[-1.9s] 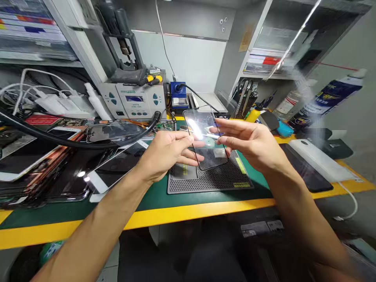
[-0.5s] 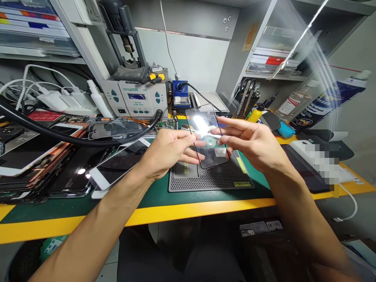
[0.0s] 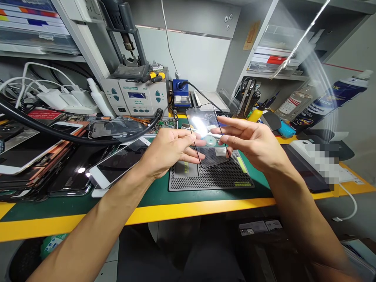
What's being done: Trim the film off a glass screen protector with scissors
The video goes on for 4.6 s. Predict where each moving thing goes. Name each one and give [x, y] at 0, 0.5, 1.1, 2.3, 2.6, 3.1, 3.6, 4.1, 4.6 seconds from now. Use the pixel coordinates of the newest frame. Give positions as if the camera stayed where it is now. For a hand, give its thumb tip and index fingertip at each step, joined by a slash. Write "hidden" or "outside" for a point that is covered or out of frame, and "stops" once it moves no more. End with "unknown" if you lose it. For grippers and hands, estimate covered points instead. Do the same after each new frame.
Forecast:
black-edged glass screen protector: [208, 136] [208, 137] [208, 137] [209, 132] [210, 133] [217, 132] stops
left hand: [202, 138]/[205, 141] [202, 138]/[203, 141] [201, 136]/[204, 140] [201, 130]/[205, 138] [202, 130]/[205, 137] [208, 133]/[212, 143] stops
right hand: [220, 140]/[216, 120] [220, 139]/[216, 120] [220, 139]/[216, 120] [224, 131]/[220, 124] [223, 134]/[220, 125] [230, 131]/[232, 133] [231, 133]/[232, 134] [228, 134]/[230, 134] [228, 135]/[229, 134]

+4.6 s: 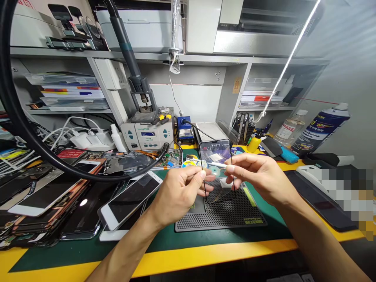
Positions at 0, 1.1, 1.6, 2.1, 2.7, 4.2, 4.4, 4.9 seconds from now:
black-edged glass screen protector: [217, 171] [216, 172] [215, 173] [215, 175] [213, 178] [209, 191] [211, 171] [213, 184]
left hand: [210, 172]/[215, 178] [208, 173]/[213, 180] [208, 173]/[212, 179] [208, 173]/[212, 177] [210, 175]/[212, 185] [211, 179]/[209, 191] [204, 166]/[205, 170] [203, 173]/[201, 180]
right hand: [227, 172]/[229, 169] [226, 172]/[226, 168] [224, 169]/[222, 167] [223, 170]/[221, 167] [218, 173]/[219, 170] [225, 175]/[222, 182] [227, 165]/[221, 167] [229, 174]/[228, 172]

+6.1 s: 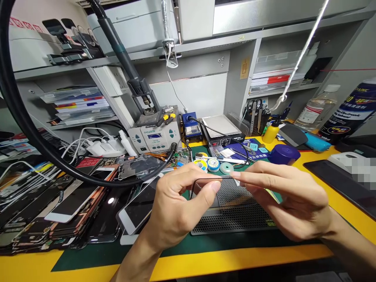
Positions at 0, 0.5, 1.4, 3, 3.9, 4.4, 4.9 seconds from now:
black-edged glass screen protector: [230, 190] [232, 182] [235, 189] [225, 186] [193, 229] [209, 204] [209, 197]
left hand: [216, 184]/[225, 190] [216, 184]/[227, 182] [208, 174]/[202, 167] unknown
right hand: [257, 189]/[234, 178] [258, 185]/[239, 179] [267, 179]/[269, 169] [257, 171]/[258, 174] [263, 139]/[258, 144] [305, 139]/[301, 137] [246, 138]/[247, 136]

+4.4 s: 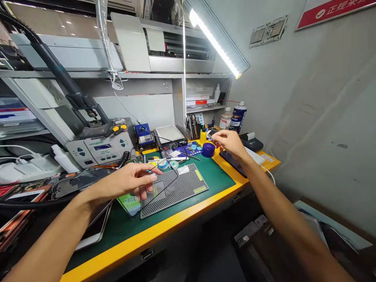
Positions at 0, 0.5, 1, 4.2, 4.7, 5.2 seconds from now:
black-edged glass screen protector: [149, 186] [155, 187] [161, 193] hidden hidden [161, 191]
small razor blade: hidden hidden [188, 142] [176, 176] [176, 176] [175, 169]
left hand: [160, 177]/[162, 176] [166, 180]/[164, 177] [168, 187]/[166, 182] unknown
right hand: [209, 138]/[210, 137] [186, 141]/[188, 140] [183, 140]/[185, 138] [179, 178]/[177, 179] [178, 179]/[177, 178] [172, 170]/[176, 172]

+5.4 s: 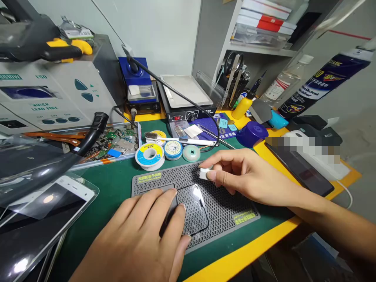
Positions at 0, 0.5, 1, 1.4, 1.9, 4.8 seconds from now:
black-edged glass screen protector: [173, 215] [184, 222] [184, 222] [184, 222] [184, 222] hidden
small razor blade: [205, 174] [197, 196] [219, 174] [240, 122] hidden hidden
left hand: [181, 228]/[181, 209] [200, 206]/[192, 206] [207, 205]/[194, 219] [189, 220]/[178, 229] [179, 224]/[178, 237] unknown
right hand: [205, 175]/[201, 176] [206, 207]/[192, 198] [232, 181]/[216, 172] [242, 118]/[240, 122] [210, 116]/[211, 113] [250, 111]/[251, 108]

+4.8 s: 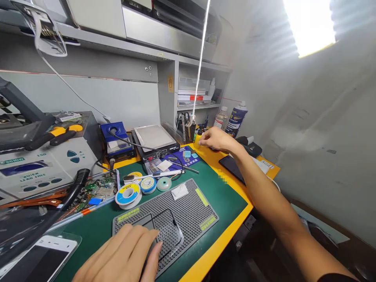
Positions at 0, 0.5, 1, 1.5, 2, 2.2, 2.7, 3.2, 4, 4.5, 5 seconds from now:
black-edged glass screen protector: hidden hidden [156, 242] [148, 246] [144, 250] [143, 252] [141, 255] [141, 255] [140, 251] [148, 241] [151, 240]
small razor blade: hidden hidden hidden hidden hidden hidden hidden [185, 162] [194, 144] [180, 206] [176, 208]
right hand: [202, 143]/[203, 141] [185, 153]/[184, 148] [185, 159]/[187, 157] [189, 160]/[189, 161] [189, 161]/[189, 161] [189, 161]/[188, 162] [190, 161]/[188, 162] [191, 163]/[188, 163] [194, 148]/[197, 153] [179, 211]/[186, 216] [176, 213]/[185, 218]

